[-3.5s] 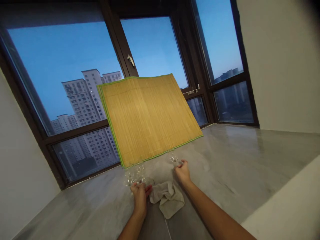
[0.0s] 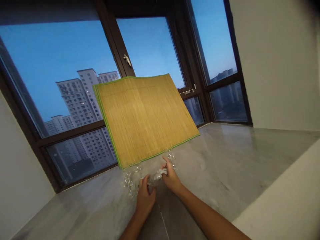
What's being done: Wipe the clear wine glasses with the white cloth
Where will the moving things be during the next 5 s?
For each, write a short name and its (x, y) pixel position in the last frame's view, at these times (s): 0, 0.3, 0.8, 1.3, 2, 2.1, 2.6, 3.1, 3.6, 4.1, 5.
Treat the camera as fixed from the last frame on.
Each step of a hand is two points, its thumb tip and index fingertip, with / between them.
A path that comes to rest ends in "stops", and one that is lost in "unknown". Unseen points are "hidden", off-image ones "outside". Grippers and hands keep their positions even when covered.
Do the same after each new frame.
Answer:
white cloth: (159, 175) (160, 176) (158, 174) (158, 175) (158, 175) (159, 175) (158, 175) (159, 173) (160, 172) (163, 170) (156, 193)
clear wine glass: (154, 178) (154, 180) (151, 178) (152, 179) (154, 178) (155, 178) (154, 179) (154, 176) (155, 177) (154, 176) (137, 178)
left hand: (152, 187)/(150, 175) (154, 187)/(151, 175) (151, 183)/(146, 175) (154, 185)/(150, 175) (155, 184)/(152, 175) (156, 184)/(152, 175) (156, 182)/(152, 175) (156, 182)/(152, 175) (156, 183)/(152, 173) (152, 182)/(149, 173) (141, 178)/(135, 171)
right hand: (163, 175)/(162, 158) (161, 176)/(166, 160) (163, 167)/(162, 162) unknown

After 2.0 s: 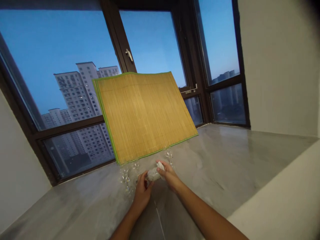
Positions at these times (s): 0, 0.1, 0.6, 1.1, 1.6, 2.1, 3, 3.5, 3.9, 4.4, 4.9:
white cloth: (155, 173) (156, 172) (157, 171) (157, 170) (159, 169) (161, 167) (153, 190) (158, 194) stops
clear wine glass: (151, 175) (152, 175) (151, 176) (151, 173) (152, 174) (151, 173) (134, 174) (154, 177) (175, 161) (176, 161) (173, 162)
left hand: (152, 181)/(150, 172) (153, 181)/(150, 172) (153, 180)/(149, 172) (153, 179)/(150, 172) (153, 180)/(149, 170) (150, 179)/(146, 170) (138, 174)/(133, 167) (156, 185)/(148, 168) (139, 176)/(140, 173) (122, 177)/(110, 176) (127, 177)/(121, 177)
right hand: (157, 168)/(156, 162) (157, 168)/(156, 162) (156, 168)/(156, 162) (156, 168)/(156, 162) (158, 166)/(159, 161) (164, 161)/(165, 158) (152, 176)/(154, 164) (158, 166)/(166, 153) (167, 159)/(179, 150) (170, 159)/(182, 151) (171, 162)/(179, 153)

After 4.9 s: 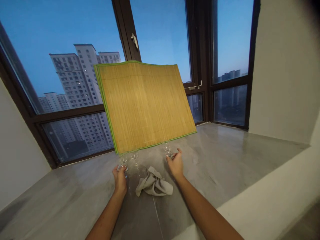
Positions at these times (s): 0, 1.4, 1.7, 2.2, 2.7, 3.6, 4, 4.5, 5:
white cloth: (154, 184) (147, 186) (149, 175) (149, 173) (152, 170) (150, 179) (151, 182) (150, 181) (150, 175)
clear wine glass: (123, 167) (125, 165) (128, 164) (137, 166) (146, 167) (146, 171) (145, 172) (146, 172) (147, 170)
left hand: (125, 166)/(119, 165) (130, 166)/(126, 162) (132, 166)/(128, 161) unknown
right hand: (168, 156)/(177, 148) (145, 193)/(144, 172) (151, 180)/(150, 164) (149, 174)/(145, 162) (156, 169)/(153, 157) (146, 180)/(147, 158) (149, 179)/(149, 157) (149, 179)/(147, 159) (150, 172)/(150, 156)

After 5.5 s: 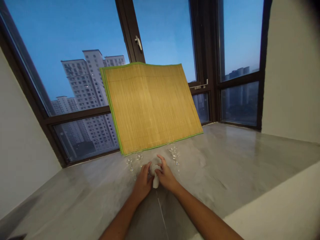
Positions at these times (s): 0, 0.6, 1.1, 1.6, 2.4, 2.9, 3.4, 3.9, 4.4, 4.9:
white cloth: (155, 172) (156, 174) (156, 173) (156, 174) (156, 173) (156, 173) (157, 171) (159, 192) stops
clear wine glass: (153, 168) (151, 169) (151, 169) (151, 169) (151, 168) (151, 168) (136, 164) (146, 167) (156, 165) (164, 160)
left hand: (152, 176)/(153, 163) (151, 175)/(153, 163) (151, 174)/(152, 163) (151, 175)/(152, 163) (151, 176)/(151, 164) (151, 176)/(151, 164) (140, 167)/(135, 159) (146, 166)/(143, 158) (154, 172)/(152, 162) (151, 171)/(150, 166)
right hand: (156, 170)/(158, 156) (157, 168)/(159, 154) (157, 168)/(159, 154) (157, 168)/(159, 154) (157, 168)/(160, 154) (157, 167)/(160, 154) (159, 166)/(161, 155) (153, 171)/(157, 155) (154, 168)/(161, 154) (161, 161)/(167, 155)

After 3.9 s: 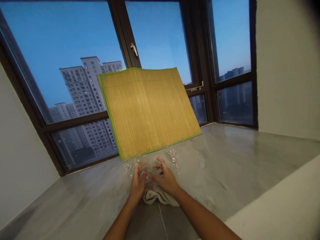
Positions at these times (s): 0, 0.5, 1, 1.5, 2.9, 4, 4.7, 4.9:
white cloth: (159, 197) (159, 197) (159, 197) (159, 197) (159, 197) (159, 181) (156, 186) (156, 186)
clear wine glass: (146, 171) (155, 169) (163, 164) (163, 161) (161, 156) stops
clear wine glass: (129, 167) (129, 167) (129, 167) (129, 167) (124, 172) (136, 169) (147, 172) (149, 173)
left hand: (146, 171)/(143, 163) (153, 177)/(152, 166) (151, 176)/(150, 170) (138, 171)/(140, 171) (128, 175)/(126, 172) (134, 173)/(134, 171) (143, 177)/(143, 169) (145, 177)/(146, 168)
right hand: (153, 175)/(156, 159) (154, 172)/(160, 157) (161, 165)/(167, 158) (164, 173)/(162, 170) (160, 175)/(159, 168) (159, 184)/(154, 166) (154, 183)/(152, 164) (155, 179)/(154, 162)

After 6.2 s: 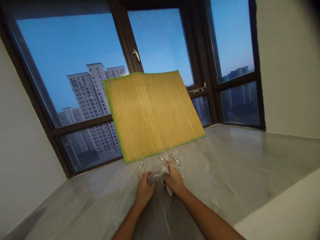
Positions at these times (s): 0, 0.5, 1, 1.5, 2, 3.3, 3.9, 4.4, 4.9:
white cloth: (166, 179) (164, 179) (163, 178) (164, 179) (164, 180) (161, 180) (161, 179) (162, 177) (160, 176)
left hand: (152, 183)/(152, 173) (155, 180)/(152, 173) (154, 180)/(151, 174) (155, 180)/(153, 173) (155, 180)/(152, 173) (158, 185)/(157, 174) (159, 182)/(158, 174) (159, 181)/(157, 173) (158, 180)/(156, 173)
right hand: (167, 173)/(165, 163) (164, 174)/(164, 163) (163, 176)/(162, 163) (166, 172)/(164, 162) (165, 173)/(164, 161) (161, 176)/(157, 164) (161, 172)/(158, 162) (160, 173)/(159, 161) (158, 177)/(159, 161)

